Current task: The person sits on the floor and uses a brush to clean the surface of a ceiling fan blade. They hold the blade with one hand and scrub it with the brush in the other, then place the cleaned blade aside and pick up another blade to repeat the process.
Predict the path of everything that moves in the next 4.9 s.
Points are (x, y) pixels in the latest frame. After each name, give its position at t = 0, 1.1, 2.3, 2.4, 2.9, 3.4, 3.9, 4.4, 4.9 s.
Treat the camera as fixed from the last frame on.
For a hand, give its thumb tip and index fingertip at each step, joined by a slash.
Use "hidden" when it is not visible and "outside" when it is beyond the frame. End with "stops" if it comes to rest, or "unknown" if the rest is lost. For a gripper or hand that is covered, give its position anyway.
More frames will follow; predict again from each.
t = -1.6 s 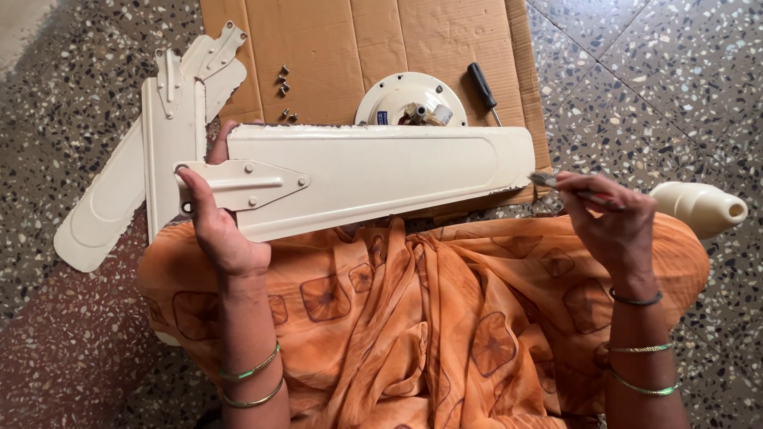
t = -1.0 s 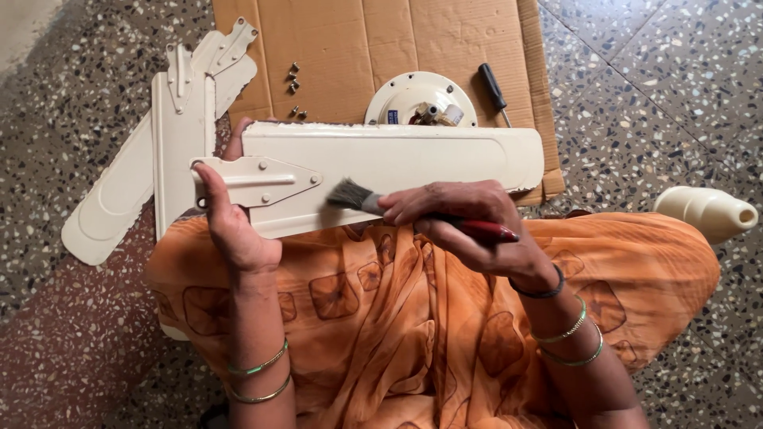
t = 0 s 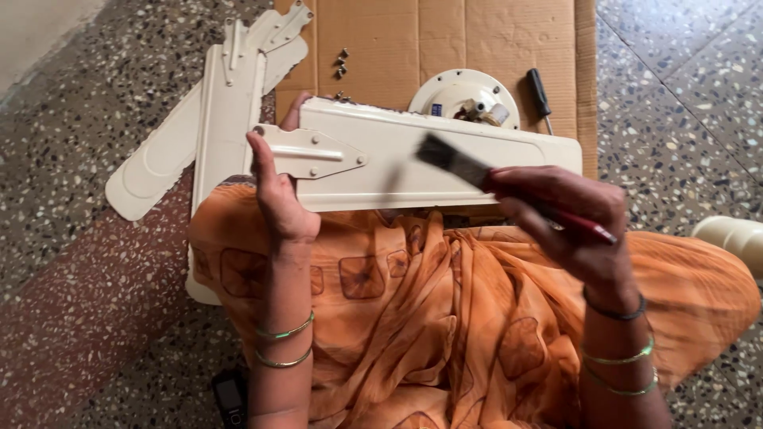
cream ceiling fan blade: (417, 161) (409, 160) (433, 164) (433, 163) (436, 164) (434, 166) stops
red-handled paintbrush: (510, 188) (554, 161) (611, 148) (638, 137) (554, 167) (635, 164) (589, 171) (622, 178) (615, 182)
left hand: (243, 135)/(297, 96) (232, 139)/(290, 99) (261, 137)/(291, 101) (261, 136)/(290, 99) (279, 130)/(296, 97) (279, 128)/(294, 96) stops
right hand: (506, 200)/(504, 178) (547, 164)/(547, 145) (607, 143)/(598, 142) (630, 135)/(625, 129) (558, 179)/(545, 163) (627, 153)/(622, 151) (595, 177)/(581, 169) (627, 181)/(612, 173) (619, 184)/(610, 176)

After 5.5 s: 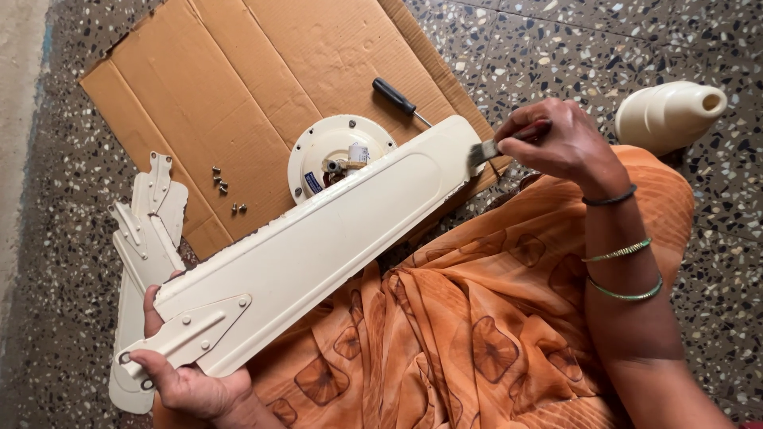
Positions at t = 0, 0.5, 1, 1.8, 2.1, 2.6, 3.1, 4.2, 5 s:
cream ceiling fan blade: (314, 250) (312, 248) (311, 250) (311, 252) (311, 252) (312, 250) (311, 250) (302, 249) (296, 253)
red-handled paintbrush: (508, 142) (498, 149) (490, 128) (468, 140) (464, 139) (443, 159) (457, 142) (419, 179) (416, 237)
right hand: (505, 146)/(499, 136) (499, 151)/(490, 143) (483, 128)/(477, 125) (460, 143)/(455, 139) (456, 147)/(450, 142) (450, 169)/(436, 157) (454, 148)/(446, 143) (419, 190)/(405, 182) (421, 252)/(406, 232)

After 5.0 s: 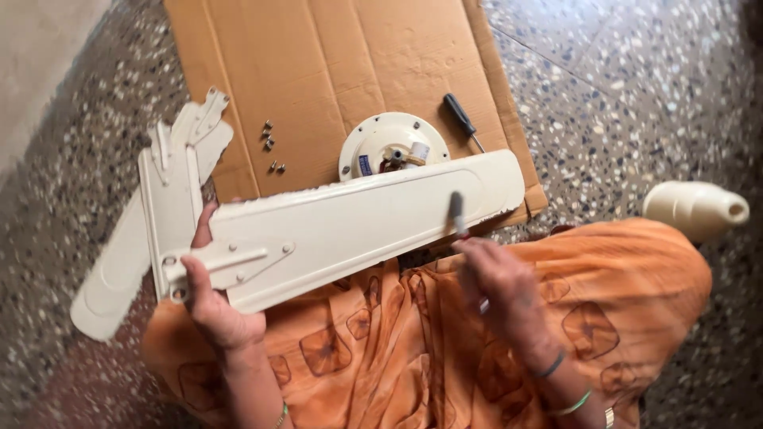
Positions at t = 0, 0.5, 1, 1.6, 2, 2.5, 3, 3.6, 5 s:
cream ceiling fan blade: (354, 225) (334, 236) (323, 238) (327, 236) (329, 235) (328, 236) (327, 234) (330, 233) (333, 236)
red-handled paintbrush: (467, 248) (445, 265) (416, 303) (438, 302) (426, 318) (456, 301) (477, 285) (460, 273) (335, 264)
right hand: (466, 263)/(460, 241) (447, 291)/(439, 267) (416, 328)/(412, 309) (437, 323)/(434, 305) (424, 330)/(419, 313) (450, 308)/(450, 289) (470, 294)/(471, 273) (453, 282)/(452, 262) (346, 297)/(335, 278)

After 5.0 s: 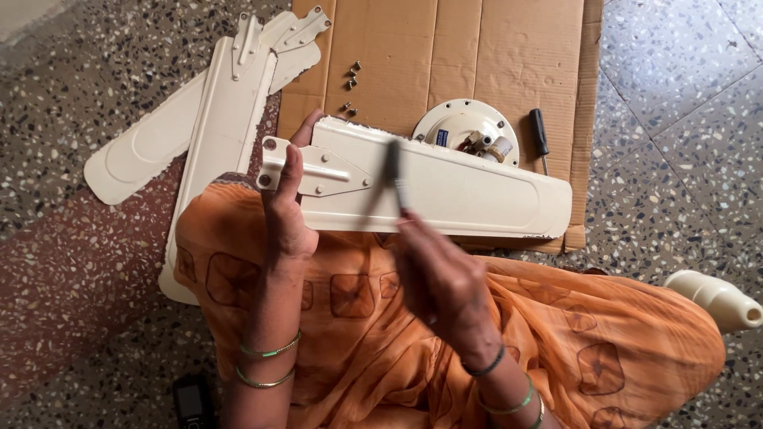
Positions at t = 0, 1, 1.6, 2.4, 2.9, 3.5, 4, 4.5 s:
red-handled paintbrush: (404, 214) (484, 240) (471, 259) (382, 276) (451, 270) (348, 286) (539, 259) (434, 264)
left hand: (285, 145)/(316, 113) (287, 144)/(315, 112) (287, 145)/(316, 112) (285, 147)/(315, 114) (280, 148)/(315, 109) (270, 152)/(318, 110) stops
right hand: (402, 249)/(401, 228) (471, 248)/(475, 233) (457, 272)/(460, 254) (382, 308)/(377, 286) (439, 290)/(444, 266) (345, 321)/(339, 290) (534, 263)/(537, 245) (435, 295)/(435, 270)

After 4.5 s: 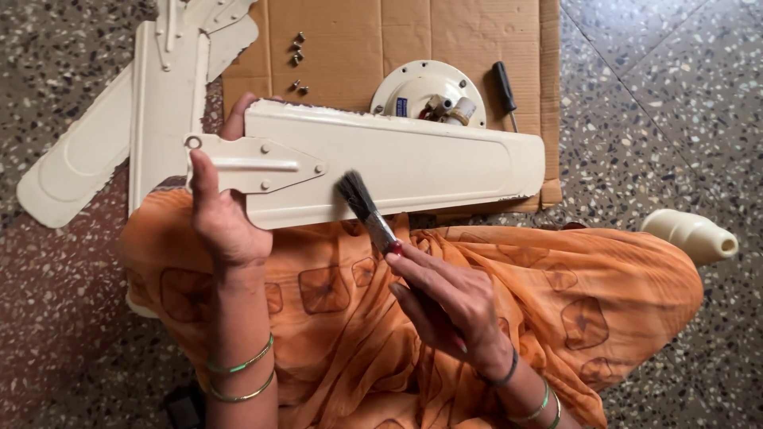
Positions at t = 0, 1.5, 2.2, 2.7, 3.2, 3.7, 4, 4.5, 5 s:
red-handled paintbrush: (397, 254) (529, 177) (552, 181) (553, 184) (550, 195) (569, 200) (565, 203) (576, 202) (571, 210)
left hand: (193, 154)/(244, 99) (203, 148)/(255, 106) (210, 153)/(252, 105) stops
right hand: (402, 285)/(398, 260) (530, 181)/(529, 175) (549, 181)/(548, 171) (560, 182)/(551, 172) (566, 193)/(552, 186) (574, 190)/(564, 185) (583, 196)/(566, 194) (590, 188)/(575, 188) (591, 196)/(574, 198)

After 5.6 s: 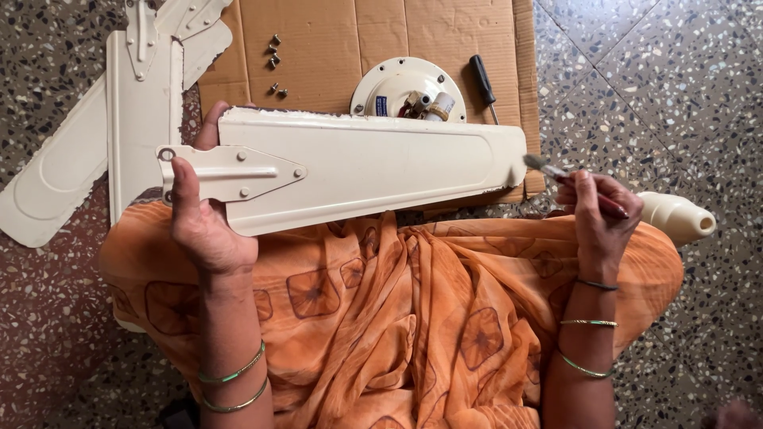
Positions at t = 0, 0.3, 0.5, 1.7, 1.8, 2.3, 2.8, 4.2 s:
cream ceiling fan blade: (356, 166) (359, 165) (366, 173) (296, 185) (298, 181) (312, 182) (352, 177) (356, 174)
red-handled paintbrush: (575, 184) (541, 157) (595, 135) (576, 154) (580, 159) (576, 168) (565, 171) (565, 150)
left hand: (174, 160)/(217, 106) (169, 162)/(215, 105) (159, 169)/(207, 110) (116, 125)/(155, 131) (113, 120)/(151, 122) (90, 167)/(132, 114) (150, 183)/(166, 117) (152, 179)/(173, 110)
right hand: (584, 168)/(570, 169) (566, 141)/(548, 146) (595, 114)/(582, 128) (585, 137)/(572, 149) (594, 140)/(574, 154) (585, 147)/(571, 162) (579, 157)/(561, 164) (573, 136)/(556, 142)

